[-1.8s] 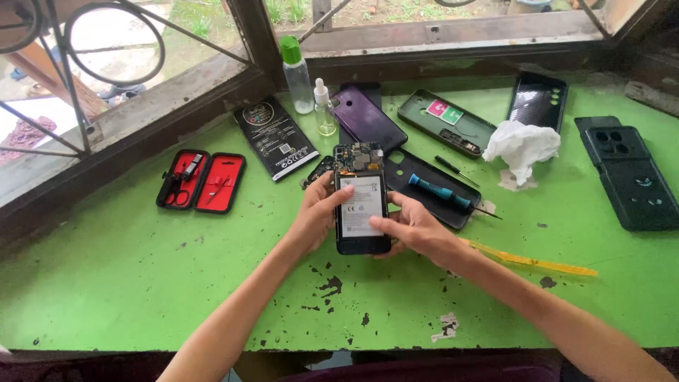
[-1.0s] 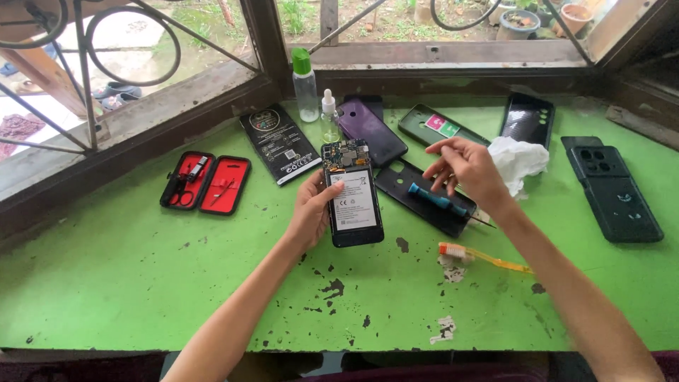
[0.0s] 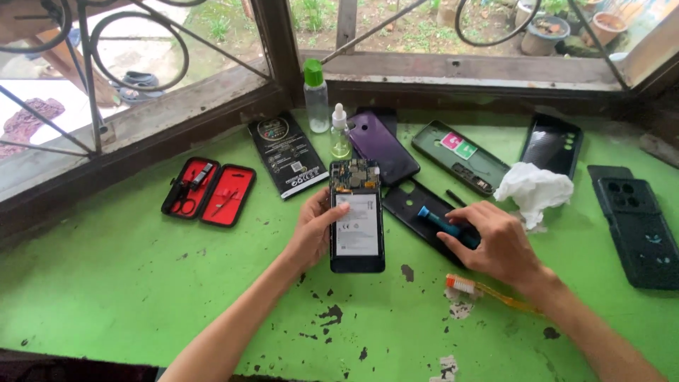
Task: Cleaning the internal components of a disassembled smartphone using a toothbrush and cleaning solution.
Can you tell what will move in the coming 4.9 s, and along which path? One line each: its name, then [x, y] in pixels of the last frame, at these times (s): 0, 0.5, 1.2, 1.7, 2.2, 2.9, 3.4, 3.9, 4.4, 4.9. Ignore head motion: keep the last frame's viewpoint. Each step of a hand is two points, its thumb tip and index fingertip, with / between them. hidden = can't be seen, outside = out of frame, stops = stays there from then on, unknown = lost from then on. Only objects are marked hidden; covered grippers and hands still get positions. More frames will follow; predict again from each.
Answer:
opened smartphone with exposed battery: [356, 216] [302, 190] [279, 180] [285, 186] [289, 186] [290, 186] [306, 199] [301, 199] [257, 178] [349, 238]
orange toothbrush: [503, 299] [503, 299] [503, 299] [503, 299] [503, 299] [503, 299] [503, 299] [503, 295] [510, 283] [452, 224]
left hand: [351, 205]/[351, 192] [293, 181]/[294, 170] [271, 174]/[273, 158] [276, 180]/[280, 165] [280, 183]/[283, 167] [281, 176]/[279, 174] [300, 187]/[299, 183] [295, 186]/[294, 182] [247, 171]/[260, 156] [355, 227]/[358, 213]
right hand: [442, 235]/[448, 222] [445, 233]/[449, 226] [445, 232]/[450, 226] [444, 232]/[450, 227] [446, 230]/[454, 219] [406, 183]/[404, 182] [493, 311]/[500, 287] [503, 302]/[500, 290] [508, 295]/[510, 279] [441, 223]/[437, 216]

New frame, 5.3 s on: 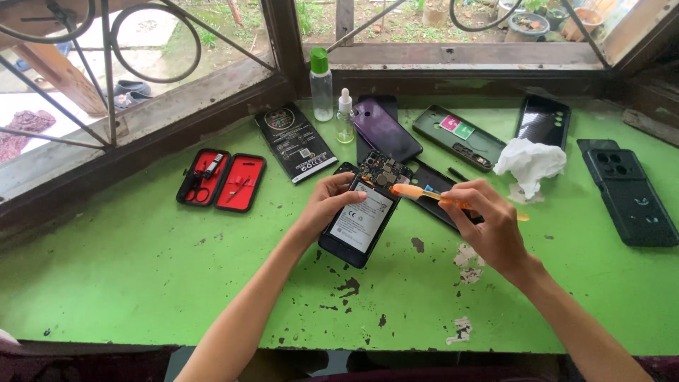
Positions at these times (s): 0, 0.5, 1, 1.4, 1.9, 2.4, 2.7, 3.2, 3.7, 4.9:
opened smartphone with exposed battery: [365, 210] [349, 196] [342, 193] stops
orange toothbrush: [457, 203] [451, 224] [431, 234] stops
glass dropper with white cap: [345, 103] [345, 103] [345, 103] [345, 103] [342, 107] [345, 104] [346, 105] [351, 83] [355, 122] [382, 140]
left hand: [365, 196]/[367, 185] [350, 185]/[349, 174] [341, 181]/[341, 170] [340, 178]/[339, 175] [341, 178]/[343, 173] [342, 180]/[342, 170] [342, 181]/[341, 171] [343, 178]/[343, 175] [342, 180]/[343, 169] [341, 181]/[341, 168]
right hand: [444, 203]/[441, 197] [434, 227]/[431, 226] [420, 247]/[422, 243] [366, 91]/[373, 76] [329, 100]/[344, 89] [342, 96]/[344, 92] [340, 100]/[344, 95] [348, 76]/[354, 68] [363, 112]/[362, 106] [388, 133]/[389, 128]

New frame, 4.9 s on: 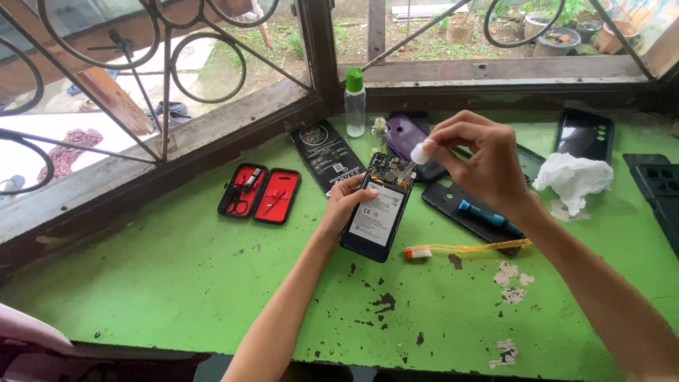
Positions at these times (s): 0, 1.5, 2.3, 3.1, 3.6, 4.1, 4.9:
glass dropper with white cap: [420, 155] [425, 139] [403, 123] [416, 87] [394, 99] [379, 120] [383, 120]
right hand: [428, 148]/[430, 144] [431, 132]/[438, 128] [406, 119]/[413, 111] [420, 80]/[428, 74] [398, 92]/[404, 85] [380, 116]/[383, 108] [488, 271]/[482, 241]

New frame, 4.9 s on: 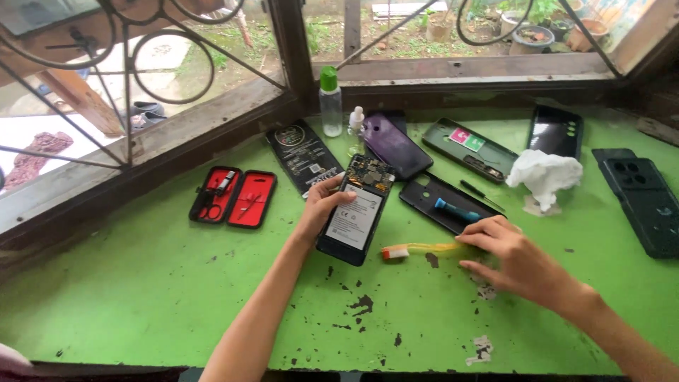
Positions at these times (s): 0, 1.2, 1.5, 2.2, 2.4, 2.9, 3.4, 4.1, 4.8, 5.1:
opened smartphone with exposed battery: [356, 210] [369, 214] stops
orange toothbrush: [445, 247] [447, 201] [443, 205] [446, 202] [446, 202] [454, 195] [450, 202] [453, 204] [460, 194] [455, 195]
left hand: [356, 195]/[357, 189] [368, 199]/[368, 191] [367, 201]/[366, 193] stops
right hand: [464, 268]/[458, 239] [463, 210]/[465, 207] [458, 211]/[459, 210] [461, 210]/[462, 209] [461, 212]/[463, 209] [469, 206]/[471, 203] [463, 215]/[466, 212] [467, 216]/[469, 214] [473, 206]/[475, 201] [469, 210]/[469, 205]

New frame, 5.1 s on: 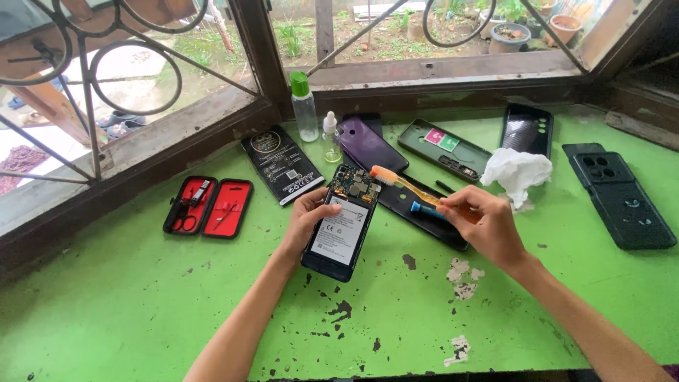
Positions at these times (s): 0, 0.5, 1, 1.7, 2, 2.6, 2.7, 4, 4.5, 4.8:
orange toothbrush: [426, 196] [426, 195] [424, 199] [425, 198] [427, 192] [418, 199] [422, 193] [415, 195] [405, 194] [406, 196]
right hand: [442, 210]/[442, 206] [441, 206]/[443, 203] [440, 207]/[443, 208] [441, 206]/[444, 206] [440, 203]/[444, 204] [435, 208]/[437, 206] [435, 204]/[438, 203] [429, 203]/[432, 202] [419, 205]/[421, 205] [420, 207]/[423, 210]

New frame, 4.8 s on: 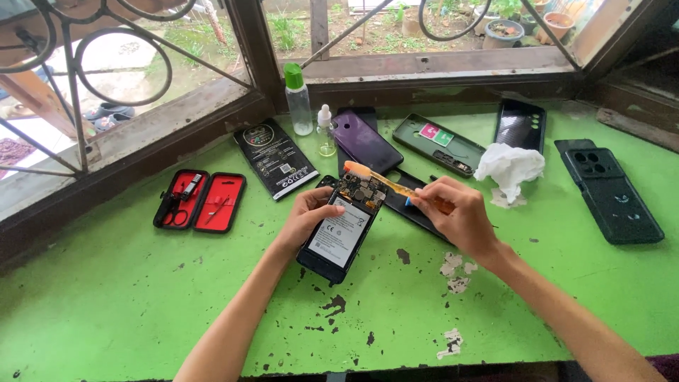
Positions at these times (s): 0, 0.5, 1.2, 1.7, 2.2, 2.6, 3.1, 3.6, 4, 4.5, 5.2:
orange toothbrush: [402, 190] [405, 197] [402, 188] [413, 192] [410, 194] [403, 190] [398, 194] [401, 195] [393, 201] [397, 200] [403, 205]
right hand: [416, 200]/[418, 204] [421, 209]/[423, 209] [416, 199]/[419, 200] [427, 202]/[431, 201] [426, 204]/[429, 208] [417, 200]/[420, 202] [413, 204]/[418, 207] [418, 205]/[421, 208] [407, 207]/[413, 213] [417, 211]/[420, 215] [419, 212]/[425, 219]

